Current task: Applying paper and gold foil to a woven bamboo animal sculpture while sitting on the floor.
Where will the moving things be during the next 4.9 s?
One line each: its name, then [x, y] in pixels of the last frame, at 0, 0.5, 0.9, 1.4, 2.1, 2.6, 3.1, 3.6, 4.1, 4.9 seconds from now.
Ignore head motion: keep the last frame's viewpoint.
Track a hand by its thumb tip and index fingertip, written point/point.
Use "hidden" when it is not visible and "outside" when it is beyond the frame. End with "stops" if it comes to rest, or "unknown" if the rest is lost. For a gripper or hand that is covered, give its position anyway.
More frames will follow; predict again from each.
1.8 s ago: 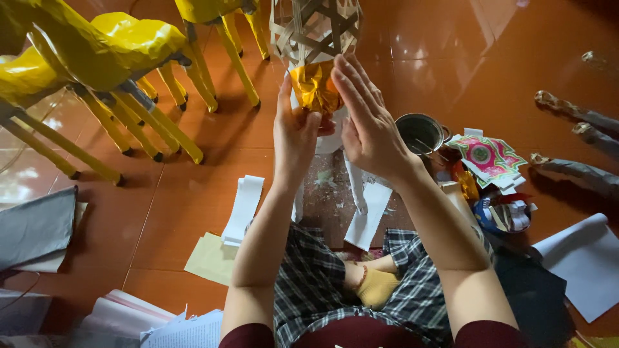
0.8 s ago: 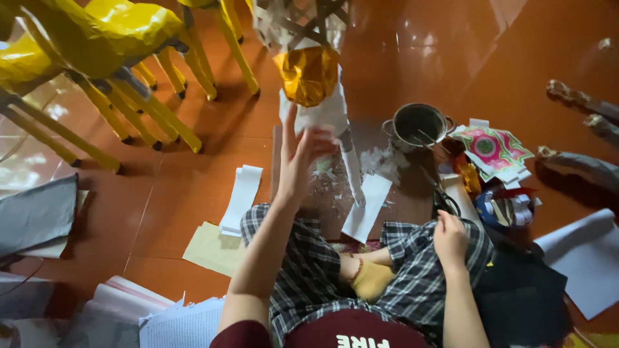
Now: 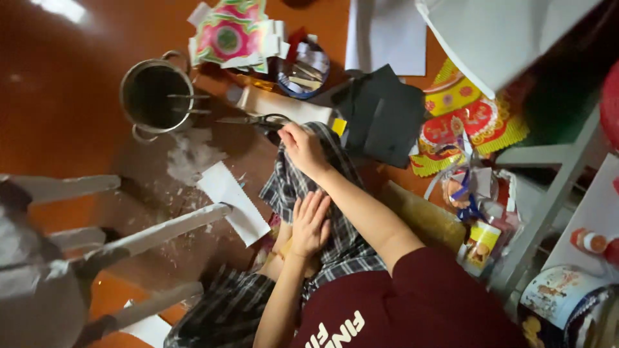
gold foil sheet: [259, 83] [259, 83] [259, 83] [249, 153] [257, 222] [245, 220] [240, 221] [244, 215] [243, 210] [242, 220]
black-handled scissors: [261, 121] [261, 121] [261, 121] [261, 121] [261, 121] [261, 121] [243, 113] [237, 117] [255, 116] [244, 122]
left hand: [331, 217]/[331, 195] [316, 209]/[315, 187] [309, 200]/[310, 182] [274, 200]/[271, 191] [263, 234]/[251, 226] [234, 240]/[235, 239] [234, 226]/[233, 226] [240, 218]/[239, 219] [253, 221]/[247, 209] [241, 227]/[242, 222]
right hand: [277, 133]/[280, 136] [274, 129]/[276, 133] [275, 108]/[270, 92] [260, 157]/[255, 136] [249, 209]/[247, 202] [252, 206]/[249, 198] [250, 137]/[249, 134] [257, 138]/[243, 114] [246, 134]/[245, 120] [247, 130]/[243, 139]

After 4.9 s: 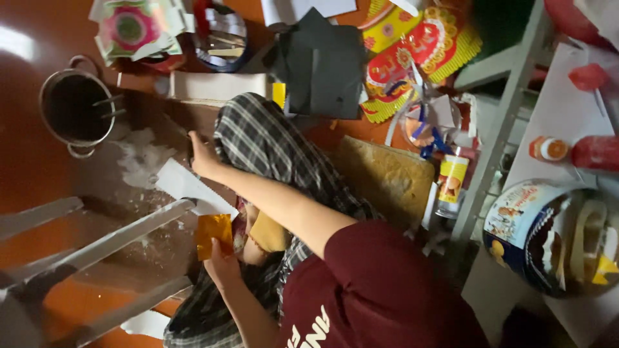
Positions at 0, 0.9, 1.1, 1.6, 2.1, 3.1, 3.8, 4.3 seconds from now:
gold foil sheet: [214, 236] [175, 277] [185, 281] [185, 286] [188, 273] [239, 257] [246, 248] [245, 249]
black-handled scissors: [186, 136] [241, 273] [240, 280] [240, 278] [235, 265] [169, 141] [189, 147] [203, 150]
thin glue brush: [109, 114] [109, 114] [109, 114] [109, 114] [109, 114] [109, 114] [123, 137] [160, 166]
left hand: [214, 243]/[215, 238] [175, 289]/[175, 287] [183, 290]/[177, 288] [185, 292]/[182, 287] [170, 276]/[170, 274] [234, 243]/[229, 250] [240, 241]/[243, 240] [237, 244]/[243, 240]
right hand: [193, 143]/[193, 153] [263, 295]/[240, 274] [265, 304]/[232, 277] [257, 295]/[230, 273] [251, 283]/[224, 260] [198, 153]/[188, 138] [138, 148]/[129, 144] [161, 177]/[165, 186]

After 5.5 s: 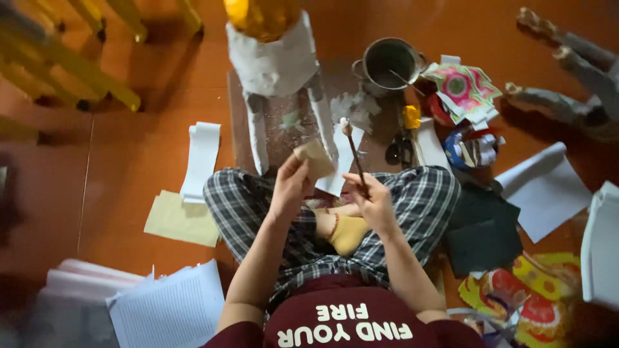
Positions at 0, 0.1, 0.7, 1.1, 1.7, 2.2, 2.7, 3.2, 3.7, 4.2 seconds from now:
gold foil sheet: [315, 159] [304, 151] [310, 154] [309, 150] [303, 144] [329, 146] [327, 129] [305, 75] [304, 69] [304, 75]
thin glue brush: [355, 158] [347, 165] [319, 172] [336, 171] [352, 169] [370, 140] [398, 81] [413, 115] stops
left hand: [313, 165]/[316, 160] [298, 158]/[300, 149] [305, 177]/[304, 138] [305, 168]/[303, 137] [296, 157]/[290, 132] [319, 153]/[321, 124] [314, 138]/[316, 108] [249, 44]/[295, 32] [254, 22]/[287, 14] outside
right hand: [347, 192]/[340, 182] [348, 197]/[347, 184] [349, 201]/[338, 186] [362, 194]/[353, 179] [372, 197]/[365, 183] [389, 174]/[385, 158] [407, 98]/[405, 90] [321, 81]/[316, 73] [322, 71]/[319, 58] [322, 74]/[322, 53]

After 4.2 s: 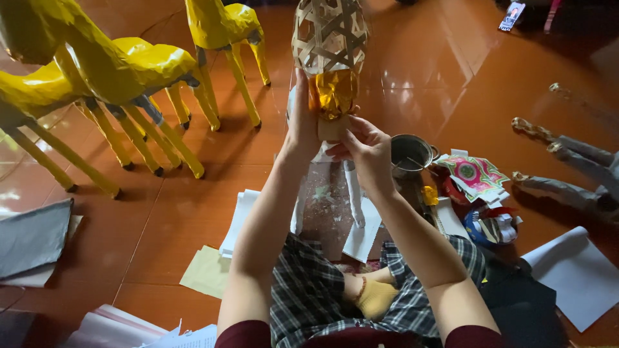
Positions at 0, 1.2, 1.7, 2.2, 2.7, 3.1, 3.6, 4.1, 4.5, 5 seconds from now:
gold foil sheet: [333, 128] [337, 111] [338, 107] hidden hidden hidden hidden hidden hidden hidden
left hand: [295, 73]/[328, 67] [317, 63]/[333, 65] [319, 61]/[336, 63] [307, 63]/[339, 71] [304, 67]/[333, 73] [310, 64]/[340, 67] [293, 86]/[306, 71] [326, 114]/[318, 114] [328, 111]/[309, 99] [321, 108]/[300, 83]
right hand: [346, 129]/[346, 117] [325, 129]/[328, 118] [329, 115]/[333, 115] [330, 117]/[345, 106] [330, 103]/[358, 90] [333, 96]/[352, 63] [333, 98]/[342, 62] [330, 104]/[337, 78] [328, 106]/[339, 73] [323, 105]/[324, 85]

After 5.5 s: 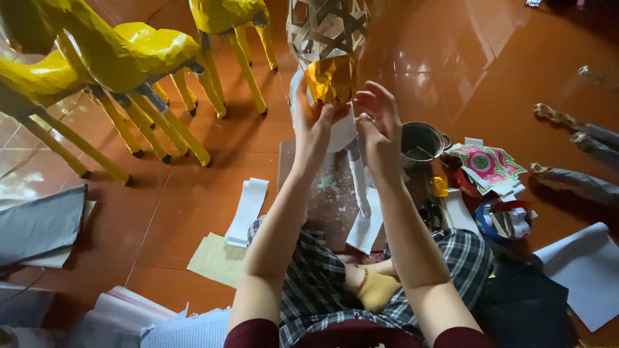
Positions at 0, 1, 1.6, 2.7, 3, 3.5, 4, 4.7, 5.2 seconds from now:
left hand: [330, 102]/[305, 72] [314, 108]/[316, 82] [315, 105]/[301, 67] [317, 103]/[296, 63] [316, 102]/[296, 68] [316, 102]/[305, 70] [312, 108]/[317, 101] [314, 101]/[321, 110] [324, 206]/[323, 208]
right hand: [360, 117]/[369, 82] [325, 102]/[327, 105] [327, 103]/[331, 108] [332, 105]/[330, 114] [328, 100]/[328, 114] [327, 101]/[326, 109] [331, 93]/[333, 115] [330, 106]/[325, 98] [386, 180]/[381, 170]

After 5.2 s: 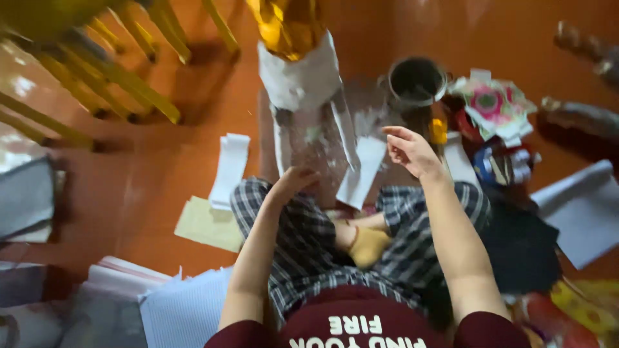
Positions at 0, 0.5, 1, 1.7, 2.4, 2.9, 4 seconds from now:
thin glue brush: [409, 101] [409, 101] [412, 100] [396, 114] [392, 157] hidden [394, 151]
white paper strip: [361, 173] [361, 173] [368, 186] [373, 169] [374, 168] hidden [383, 172]
left hand: [319, 171]/[319, 171] [355, 194]/[343, 181] [366, 209]/[360, 200] [374, 192]/[375, 174] [372, 185]/[373, 179] [372, 195]/[374, 185] [376, 190]/[378, 189]
right hand: [386, 138]/[380, 127] [394, 157]/[391, 155] [416, 110]/[412, 117] [408, 134]/[403, 134] [408, 174]/[402, 163] [409, 221]/[401, 205] [411, 176]/[405, 165]

